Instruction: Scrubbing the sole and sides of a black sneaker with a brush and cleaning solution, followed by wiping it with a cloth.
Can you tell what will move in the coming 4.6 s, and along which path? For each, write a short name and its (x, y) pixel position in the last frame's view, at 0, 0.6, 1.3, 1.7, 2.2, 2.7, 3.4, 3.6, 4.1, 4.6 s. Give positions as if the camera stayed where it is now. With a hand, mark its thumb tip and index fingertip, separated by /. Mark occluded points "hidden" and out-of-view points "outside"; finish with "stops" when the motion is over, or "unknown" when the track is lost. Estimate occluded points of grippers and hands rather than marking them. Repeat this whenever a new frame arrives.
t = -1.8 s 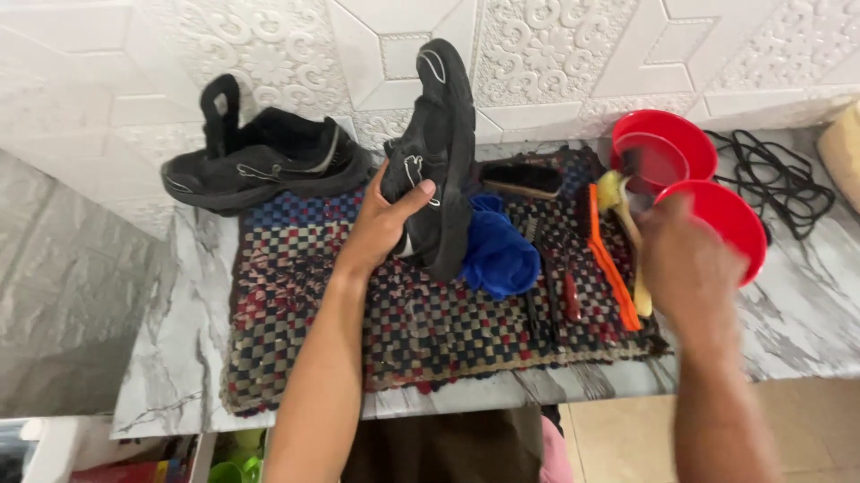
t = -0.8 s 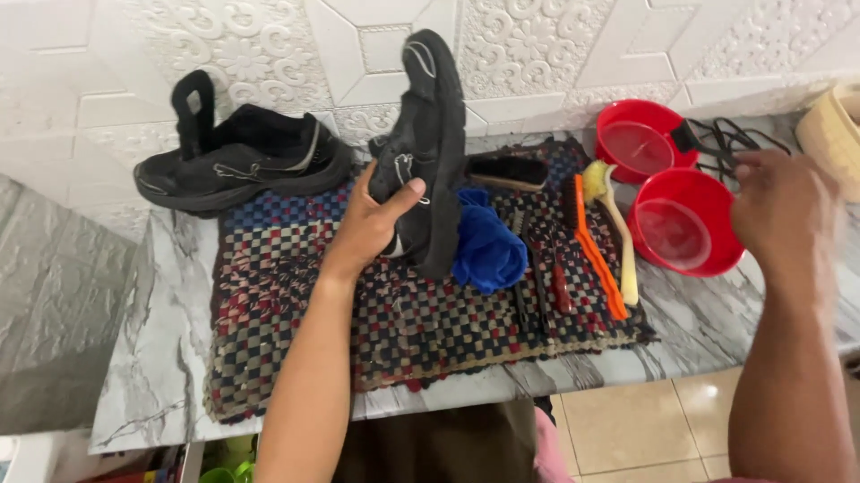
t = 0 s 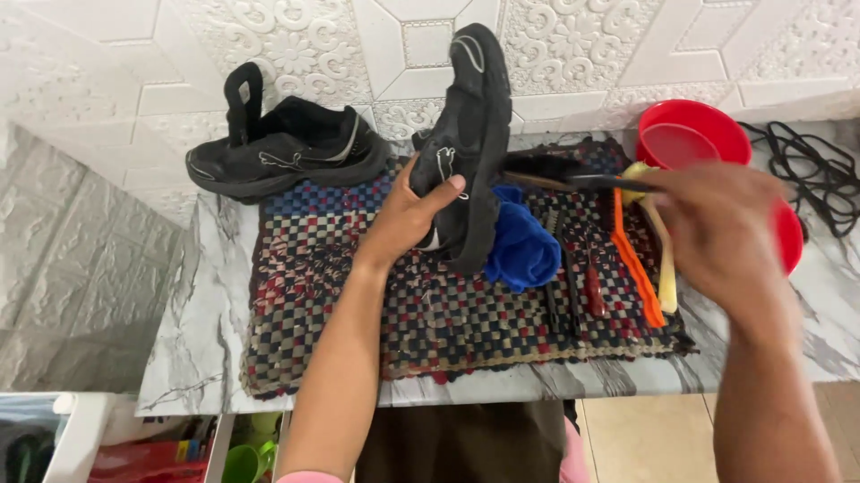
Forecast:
black sneaker: (465, 150) (478, 147) (472, 145) (471, 148) (481, 155) (488, 158) (495, 159) (502, 158) stops
thin black scrubbing brush: (621, 182) (524, 187) (516, 216) (527, 220) (565, 187) (598, 136) (588, 155) (567, 171) (567, 157) (560, 180)
left hand: (460, 179)/(456, 144) (460, 183)/(473, 155) (458, 182)/(467, 153) (454, 186)/(464, 162) (465, 190)/(477, 160) (476, 199)/(446, 217) (481, 205)/(463, 219) (485, 209)/(451, 219) (487, 211)/(480, 223) (485, 210)/(450, 220)
right hand: (649, 192)/(639, 181) (519, 223)/(530, 216) (492, 242)/(505, 241) (519, 217)/(538, 210) (532, 181)/(568, 171) (580, 135)/(627, 137) (575, 166)/(667, 193) (561, 188)/(613, 170) (587, 113)/(574, 140) (549, 178)/(590, 174)

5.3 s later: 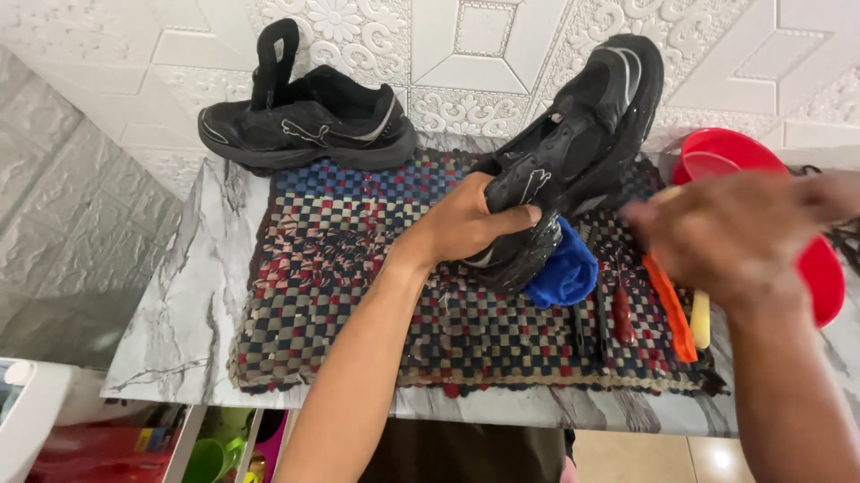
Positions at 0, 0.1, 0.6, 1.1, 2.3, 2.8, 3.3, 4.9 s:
black sneaker: (571, 161) (570, 161) (568, 160) (574, 163) (543, 155) (534, 160) (517, 157) (547, 156)
thin black scrubbing brush: (632, 204) (637, 198) (642, 193) (589, 236) (586, 247) (601, 220) (607, 197) (665, 188)
left hand: (542, 213)/(501, 222) (539, 213)/(506, 222) (540, 212)/(497, 220) (544, 210)/(531, 226) (514, 194)/(523, 198) (497, 205)/(510, 194) (486, 203)/(485, 194) (517, 194)/(522, 185)
right hand: (628, 197)/(691, 245) (644, 229)/(712, 224) (650, 193)/(708, 185) (585, 240)/(611, 236) (577, 249)/(621, 257) (572, 227)/(594, 222) (575, 205)/(601, 199) (698, 198)/(702, 202)

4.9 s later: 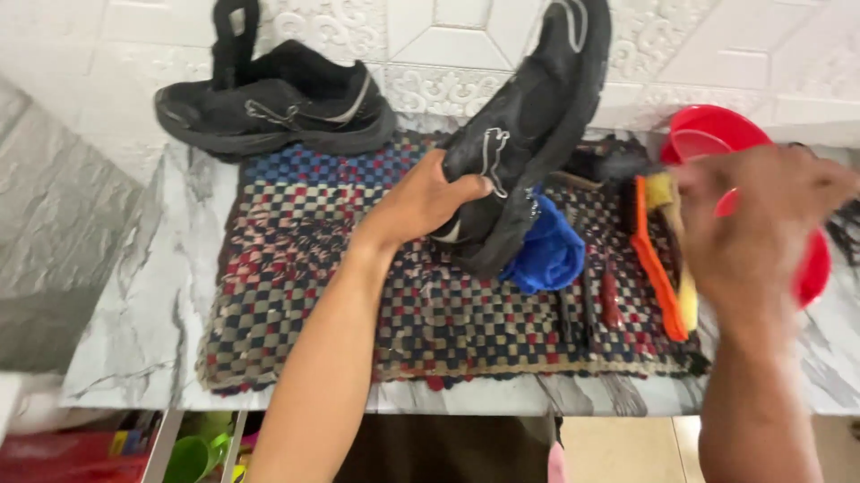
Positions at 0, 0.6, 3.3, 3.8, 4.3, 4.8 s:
black sneaker: (527, 134) (529, 140) (470, 111) (487, 122) (478, 105) (527, 210)
thin black scrubbing brush: (652, 168) (811, 258) (605, 227) (624, 206) (753, 146) (806, 0)
left hand: (495, 177)/(502, 166) (514, 234)/(505, 215) (499, 136)/(488, 128) (536, 164)/(511, 109) (616, 147)/(591, 52) (623, 62)/outside
right hand: (685, 177)/(690, 181) (829, 275)/(823, 268) (563, 243)/(593, 221) (597, 209)/(621, 201) (751, 115)/(748, 172) (713, 2)/(799, 56)

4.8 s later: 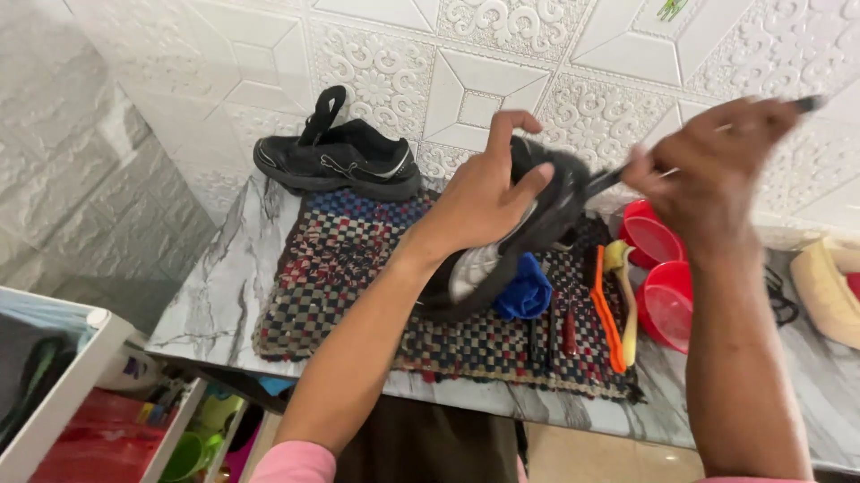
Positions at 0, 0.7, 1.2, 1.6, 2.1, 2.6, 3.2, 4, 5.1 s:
black sneaker: (508, 239) (482, 244) (487, 241) (484, 243) (500, 239) (493, 223) (477, 195) (462, 198) (472, 220)
thin black scrubbing brush: (665, 154) (613, 204) (636, 186) (602, 200) (588, 241) (609, 233) (696, 246) (725, 314) (558, 199)
left hand: (552, 175)/(542, 137) (502, 199)/(500, 180) (518, 208)/(514, 187) (513, 211)/(507, 192) (515, 195)/(507, 178) (501, 179)/(496, 166) (473, 136)/(461, 131) (456, 147)/(431, 173) (488, 169)/(470, 189)
right hand: (619, 148)/(668, 181) (560, 190)/(596, 174) (616, 142)/(641, 183) (549, 213)/(595, 231) (614, 226)/(621, 253) (572, 258)/(594, 248) (707, 256)/(704, 243) (740, 325)/(735, 323) (536, 189)/(562, 183)

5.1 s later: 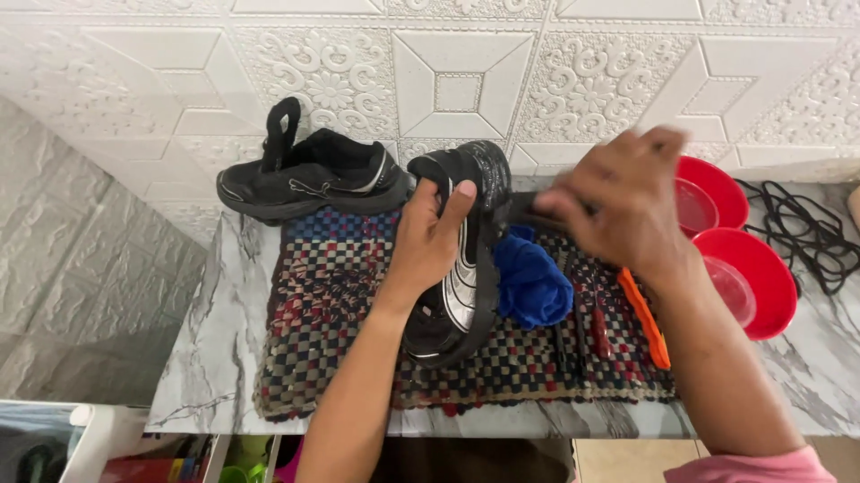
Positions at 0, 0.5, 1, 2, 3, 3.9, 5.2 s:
black sneaker: (462, 252) (460, 254) (461, 252) (437, 240) (416, 234) (461, 240) (452, 232)
thin black scrubbing brush: (564, 205) (557, 226) (546, 239) (497, 263) (488, 246) (541, 233) (523, 260)
left hand: (470, 189)/(454, 212) (466, 188)/(467, 196) (463, 186)/(443, 213) (391, 189)/(403, 184) (379, 175)/(395, 161) (459, 187)/(440, 217) (441, 177)/(407, 207)
right hand: (534, 198)/(565, 183) (535, 213)/(560, 205) (530, 229)/(550, 218) (500, 252)/(503, 265) (489, 242)/(494, 249) (513, 259)/(549, 239) (503, 273)/(536, 257)

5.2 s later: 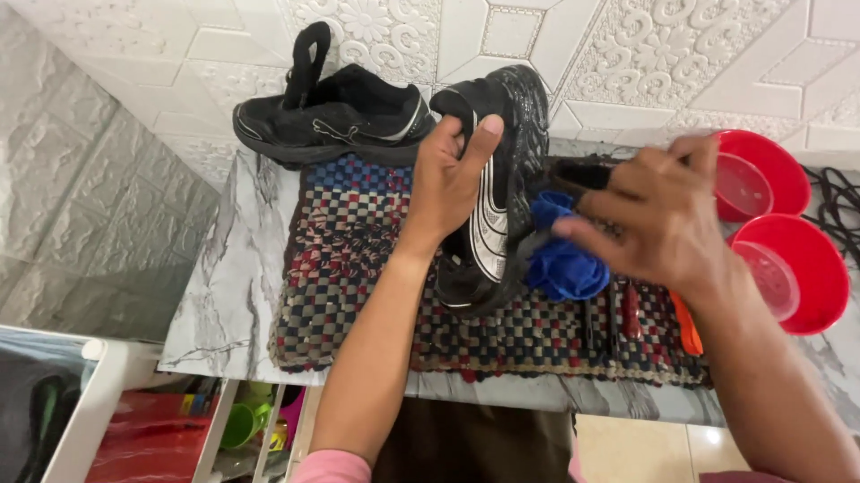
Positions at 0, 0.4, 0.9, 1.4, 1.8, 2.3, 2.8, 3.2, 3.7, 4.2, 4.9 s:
black sneaker: (497, 190) (496, 191) (495, 198) (506, 199) (518, 177) (486, 173) (467, 167) (474, 154) (472, 189) (465, 190) (465, 197)
thin black scrubbing brush: (571, 228) (553, 260) (594, 133) (698, 111) (782, 191) (855, 225) outside (754, 172) (642, 149) (633, 128) (596, 168)
left hand: (493, 126)/(448, 158) (490, 124)/(448, 159) (494, 128)/(452, 162) (509, 184)/(473, 152) (525, 203)/(509, 194) (500, 254)/(508, 228) (488, 257)/(503, 230) (548, 202)/(536, 156) (577, 173)/(563, 137) (569, 165)/(542, 127) (550, 189)/(554, 158)
right hand: (548, 241)/(586, 227) (534, 249)/(579, 243) (567, 122)/(614, 119) (712, 119)/(724, 107) (802, 203)/(800, 193) outside outside (773, 199)/(759, 202) (605, 122)/(625, 158) (591, 110)/(619, 149) (578, 140)/(608, 172)

